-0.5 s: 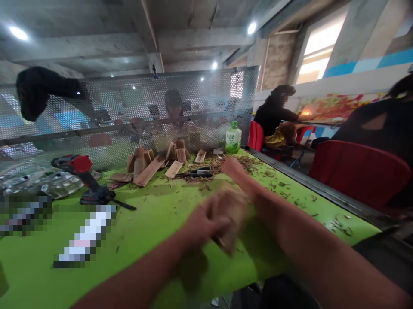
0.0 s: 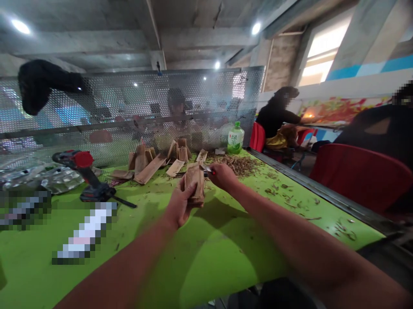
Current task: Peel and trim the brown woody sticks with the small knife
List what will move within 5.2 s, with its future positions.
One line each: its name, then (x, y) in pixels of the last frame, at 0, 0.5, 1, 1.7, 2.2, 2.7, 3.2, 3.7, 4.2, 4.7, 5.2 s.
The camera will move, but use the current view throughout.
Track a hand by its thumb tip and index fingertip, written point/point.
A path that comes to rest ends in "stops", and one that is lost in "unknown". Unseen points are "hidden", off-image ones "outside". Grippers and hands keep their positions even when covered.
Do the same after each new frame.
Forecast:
flat brown woody piece: (195, 185) (200, 185) (201, 186) (196, 186) (182, 175) (184, 172) (194, 179) (191, 180) (184, 183) (185, 184) (191, 185)
small red-handled knife: (208, 170) (212, 169) (212, 169) (231, 156) (212, 173) (211, 171) (214, 173) (214, 171) (212, 170) (196, 183) (202, 177)
left hand: (198, 182)/(192, 173) (205, 182)/(200, 176) (206, 183)/(203, 181) (197, 184)/(195, 179) (188, 178)/(180, 173) (195, 182)/(186, 175) (181, 173)/(198, 180) (201, 185)/(190, 170) (182, 175)/(184, 178) (182, 175)/(187, 179) (187, 176)/(194, 179)
right hand: (210, 172)/(209, 176) (215, 171)/(213, 174) (213, 168)/(214, 171) (229, 157)/(227, 161) (201, 170)/(203, 180) (196, 178)/(199, 176) (209, 173)/(203, 169) (206, 171)/(202, 158) (205, 171)/(206, 174) (199, 185)/(198, 186) (205, 177)/(204, 179)

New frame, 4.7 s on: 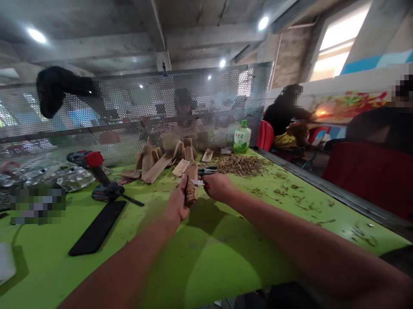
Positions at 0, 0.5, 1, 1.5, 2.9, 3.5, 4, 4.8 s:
flat brown woody piece: (191, 184) (197, 184) (234, 218) (201, 190) (229, 200) (198, 182) (203, 181) (198, 181)
small red-handled knife: (202, 183) (208, 176) (244, 156) (215, 173) hidden (209, 173) (214, 171) (219, 161)
left hand: (188, 174)/(193, 179) (193, 175)/(200, 179) (225, 193)/(225, 199) (200, 179)/(207, 187) (233, 219)/(223, 182) (208, 198)/(200, 174) (211, 197)/(203, 173) (205, 196)/(196, 173)
right hand: (205, 185)/(204, 185) (211, 177)/(209, 179) (238, 160)/(238, 163) (204, 175)/(198, 170) unknown

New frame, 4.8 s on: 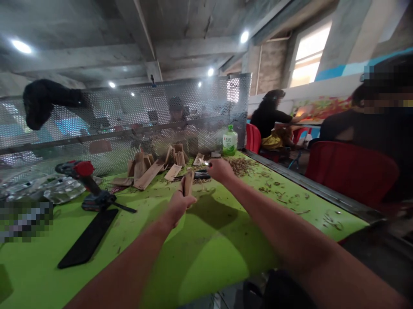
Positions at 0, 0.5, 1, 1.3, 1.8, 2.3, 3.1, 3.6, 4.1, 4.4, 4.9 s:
flat brown woody piece: (188, 184) (185, 183) (214, 192) (185, 180) (185, 181) (189, 183) (188, 182) (186, 181) (185, 178) (188, 178) (203, 184)
small red-handled knife: (208, 164) (195, 175) (200, 172) (202, 170) (195, 178) (212, 161) (200, 173) (208, 166) (193, 180) (196, 177) (235, 156)
left hand: (194, 197)/(187, 176) (194, 196)/(186, 173) (214, 215)/(205, 179) (192, 195)/(184, 174) (193, 194)/(188, 175) (198, 200)/(187, 176) (197, 199)/(190, 179) (192, 196)/(191, 175) (191, 194)/(191, 179) (194, 193)/(194, 181) (207, 209)/(207, 186)
right hand: (210, 167)/(209, 167) (198, 177)/(199, 179) (229, 162)/(229, 164) (202, 173)/(202, 174) (197, 180)/(198, 180) (214, 166)/(214, 167) (200, 177)/(200, 179) (207, 169)/(206, 170) (196, 181)/(196, 182) (198, 178)/(199, 178) (228, 160)/(229, 162)

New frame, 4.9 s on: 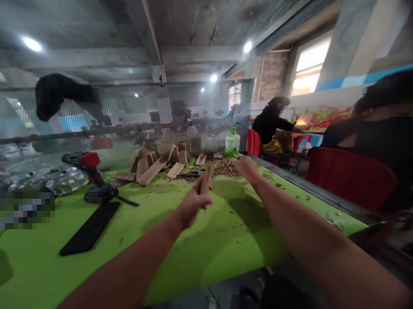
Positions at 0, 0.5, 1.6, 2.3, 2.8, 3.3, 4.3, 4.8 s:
flat brown woody piece: (206, 182) (186, 177) (213, 186) (189, 180) (193, 179) (233, 213) (191, 179) (220, 200)
small red-handled knife: (236, 157) (194, 178) (246, 154) (199, 173) (204, 173) (249, 156) (200, 172) hidden
left hand: (210, 206)/(210, 184) (194, 192)/(192, 183) (216, 213)/(217, 188) (197, 194)/(194, 174) (202, 194)/(201, 178) (228, 230)/(230, 190) (199, 193)/(199, 174) (217, 216)/(217, 181)
right hand: (230, 161)/(230, 163) (197, 181)/(197, 182) (233, 160)/(236, 160) (201, 175)/(202, 176) (206, 173)/(207, 174) (243, 159)/(244, 162) (202, 173)/(203, 173) unknown

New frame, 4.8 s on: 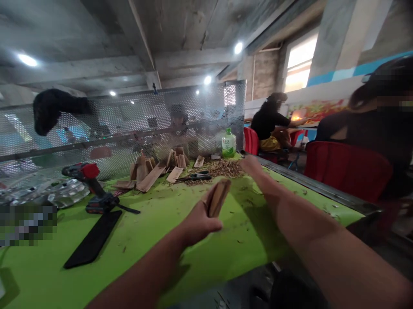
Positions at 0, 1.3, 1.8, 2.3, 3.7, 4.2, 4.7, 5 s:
flat brown woody piece: (218, 198) (192, 180) (189, 183) (184, 177) hidden (189, 178) (215, 187) (187, 180)
small red-handled knife: hidden (202, 172) (211, 160) (192, 180) (192, 180) (197, 176) (203, 169) (207, 165)
left hand: (215, 214)/(214, 180) (199, 193)/(197, 175) (196, 195)/(195, 180) (191, 192)/(190, 178) unknown

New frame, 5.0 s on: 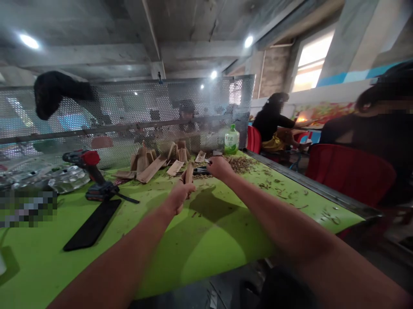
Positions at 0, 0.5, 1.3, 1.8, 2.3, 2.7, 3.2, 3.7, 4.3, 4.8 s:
flat brown woody piece: (188, 176) (190, 176) (186, 169) (190, 172) (190, 173) (185, 169) (169, 167) (185, 158) (188, 171) (180, 171)
small red-handled knife: (209, 161) (201, 168) (214, 159) (215, 165) (209, 169) (207, 171) (192, 177) (212, 164) (212, 160) (192, 177)
left hand: (195, 189)/(195, 176) (198, 190)/(197, 176) (196, 188)/(192, 164) (193, 186)/(186, 157) (196, 187)/(184, 160) (194, 177)/(192, 170) (182, 167)/(179, 168) (162, 159)/(180, 159) (188, 174)/(188, 175) (180, 169)/(178, 177)
right hand: (208, 166)/(208, 166) (204, 170)/(204, 171) (212, 161)/(209, 164) (205, 160)/(204, 165) (195, 164)/(204, 169) (196, 159)/(196, 170) (179, 187)/(184, 179) (202, 167)/(198, 160) (204, 165)/(199, 160) (194, 181)/(193, 180)

